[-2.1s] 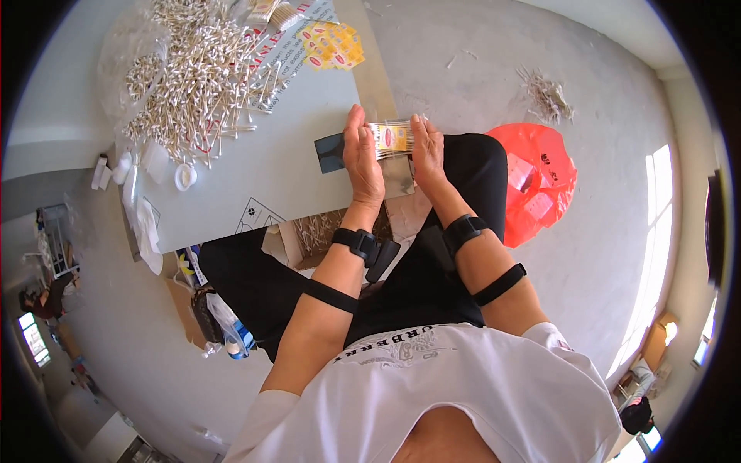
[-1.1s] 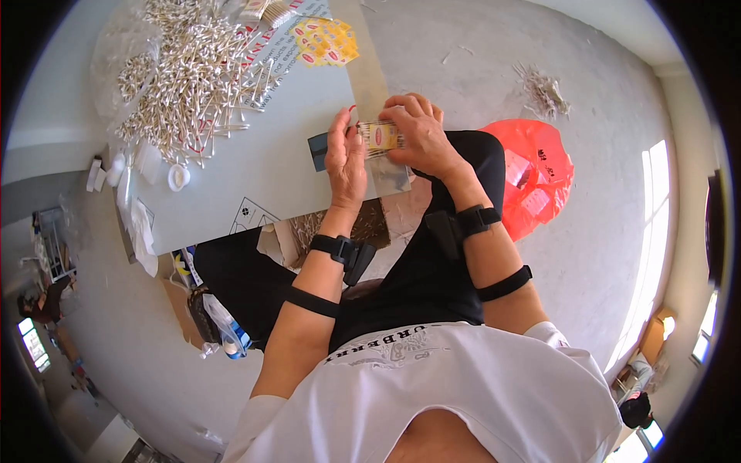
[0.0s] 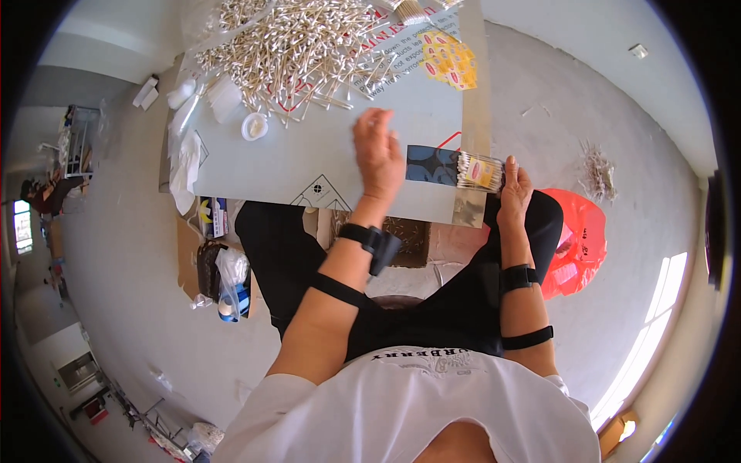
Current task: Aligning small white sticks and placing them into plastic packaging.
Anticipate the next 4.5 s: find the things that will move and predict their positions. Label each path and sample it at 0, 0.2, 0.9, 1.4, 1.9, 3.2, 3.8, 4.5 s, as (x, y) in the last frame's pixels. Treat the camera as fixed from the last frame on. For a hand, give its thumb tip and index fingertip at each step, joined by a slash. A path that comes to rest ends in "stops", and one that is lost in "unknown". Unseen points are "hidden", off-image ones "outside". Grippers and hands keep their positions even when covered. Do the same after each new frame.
small bunch of cotton swabs: hidden hidden (369, 141) (372, 136) (377, 142) (367, 158) (373, 156) (373, 156)
left hand: (391, 135)/(390, 111) (329, 114)/(333, 100) (371, 150)/(360, 120) (369, 155)/(370, 131) (369, 160)/(371, 143) (358, 141)/(357, 130) (354, 118)/(352, 109) (359, 87)/(355, 85)
right hand: (507, 158)/(503, 171) (508, 146)/(515, 149) (376, 118)/(380, 114) (386, 128)/(390, 130) (365, 103)/(367, 101) (385, 156)/(387, 147) (359, 108)/(370, 106) (383, 133)/(387, 134)

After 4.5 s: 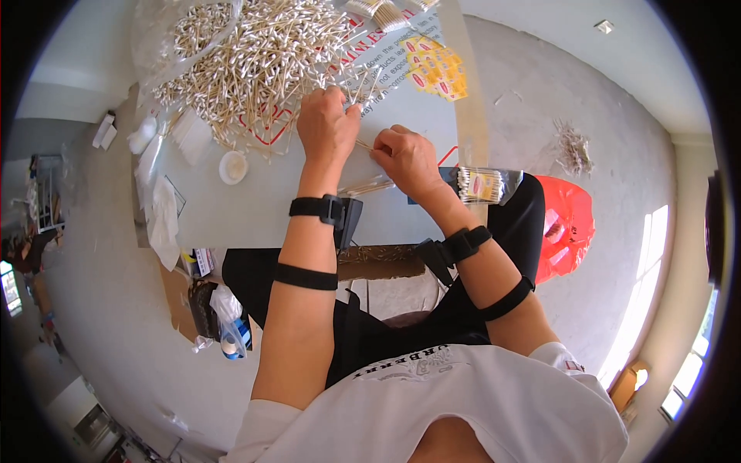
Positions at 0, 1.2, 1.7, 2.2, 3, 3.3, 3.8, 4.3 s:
small bunch of cotton swabs: (367, 186) (367, 186) (367, 186) (367, 186) (389, 172) (389, 163) (394, 169) (395, 168)
left hand: (345, 103)/(340, 101) (360, 149)/(358, 145) (358, 149)/(359, 147) (358, 152)/(360, 151) (394, 186)/(376, 144) (390, 170)/(370, 130) (373, 152)/(356, 125) (395, 192)/(373, 150)
right hand: (376, 151)/(381, 152) (382, 91)/(387, 86) (405, 102)/(408, 98) (399, 125)/(408, 118) (393, 147)/(390, 140) (415, 146)/(410, 131) (407, 137)/(399, 121) (414, 160)/(412, 149)

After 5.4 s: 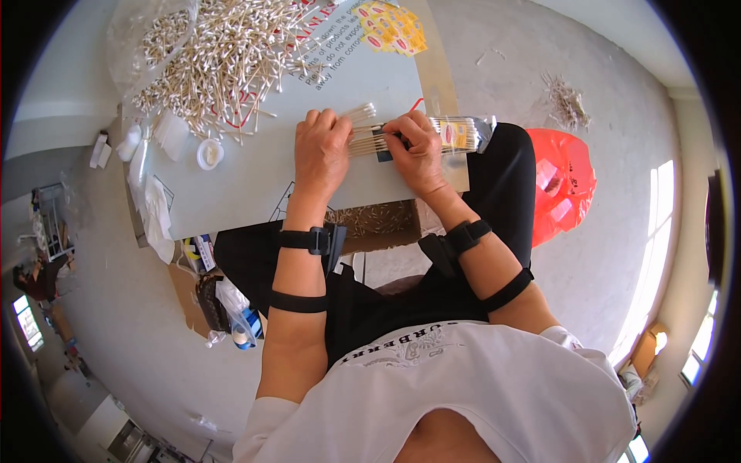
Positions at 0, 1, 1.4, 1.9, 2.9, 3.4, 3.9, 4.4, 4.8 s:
small bunch of cotton swabs: (364, 137) (365, 135) (371, 134) (410, 136) (451, 135) hidden hidden hidden hidden
left hand: (345, 134)/(346, 135) (364, 145)/(341, 107) unknown
right hand: (388, 135)/(388, 130) (376, 142)/(370, 105) (382, 154)/(373, 126) unknown

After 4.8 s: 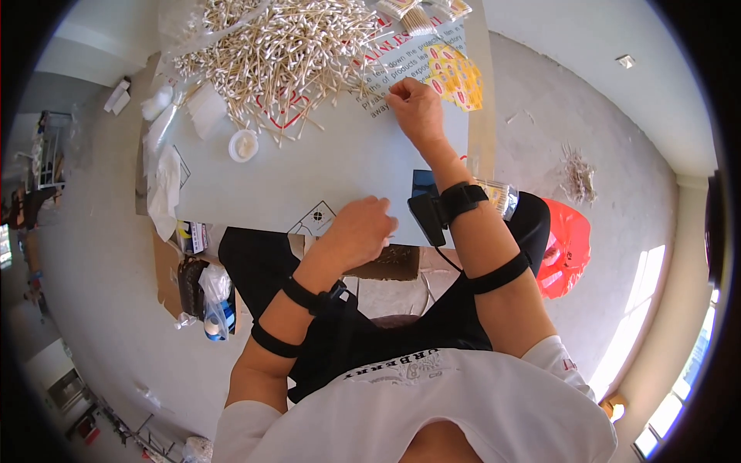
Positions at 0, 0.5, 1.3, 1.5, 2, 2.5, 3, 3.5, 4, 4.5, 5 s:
left hand: (384, 233)/(380, 227) (327, 136)/(323, 118) (358, 114)/(350, 118) (361, 119)/(355, 120) (365, 176)/(355, 178) (318, 124)/(316, 113) (358, 155)/(355, 147) (352, 198)/(350, 194) (317, 118)/(312, 112) (367, 128)/(365, 124) (343, 114)/(336, 107)
right hand: (384, 98)/(390, 97) (391, 117)/(394, 118) (402, 153)/(402, 148) (402, 159)/(402, 155) (422, 154)/(413, 136) (410, 156)/(405, 136) (412, 159)/(408, 143) (415, 154)/(405, 132) (405, 158)/(405, 149) (401, 165)/(404, 158) (399, 167)/(404, 161)

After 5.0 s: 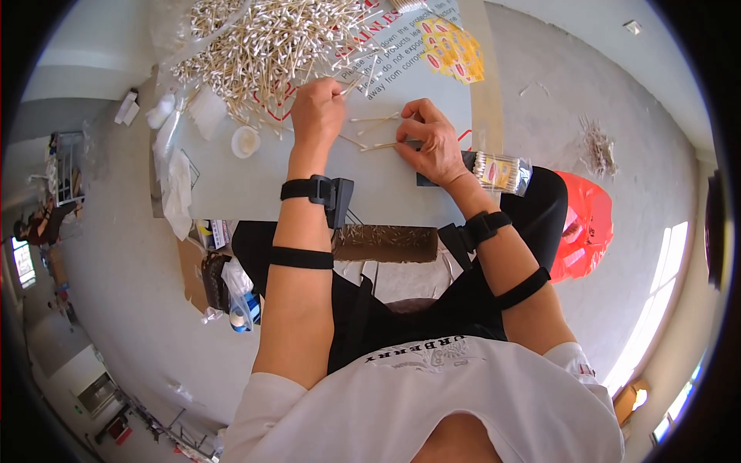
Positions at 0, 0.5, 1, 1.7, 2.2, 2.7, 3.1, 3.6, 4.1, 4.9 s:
small bunch of cotton swabs: (380, 144) (381, 142) (389, 139) (393, 148) (387, 149) (389, 147) (396, 147) (390, 147) (382, 139) (384, 140)
left hand: (343, 99)/(334, 92) (347, 147)/(343, 144) (361, 133)/(366, 124) (378, 114)/(354, 89) (364, 98)/(358, 95) (356, 111)/(338, 101) (377, 117)/(369, 106) (365, 93)/(367, 89) (325, 91)/(327, 79) (341, 75)/(344, 65)
right hand: (404, 147)/(408, 140) (409, 146)/(409, 135) (415, 129)/(412, 120) (404, 133)/(410, 125) (405, 128)/(407, 120) (409, 125)/(410, 120) (410, 124)/(414, 113) (409, 126)/(413, 113) (399, 132)/(401, 115) (402, 131)/(401, 120)

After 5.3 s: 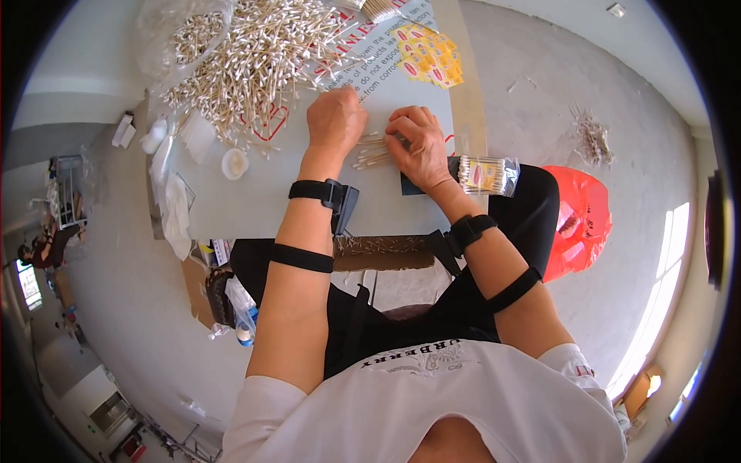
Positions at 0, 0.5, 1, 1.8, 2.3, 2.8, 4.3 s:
small bunch of cotton swabs: (373, 150) (373, 150) (371, 150) (371, 150) (373, 150) (373, 149) (394, 162)
left hand: (361, 108)/(352, 106) (307, 145)/(298, 143) (302, 104)/(294, 107) (301, 87)/(293, 95) (316, 116)/(313, 117) (323, 111)/(321, 115) (409, 197)/(404, 148)
right hand: (393, 137)/(394, 134) (396, 136)/(399, 133) (394, 137)/(397, 134) (391, 138)/(395, 135) (394, 137)/(397, 134) (394, 136)/(398, 135) (439, 153)/(439, 138)

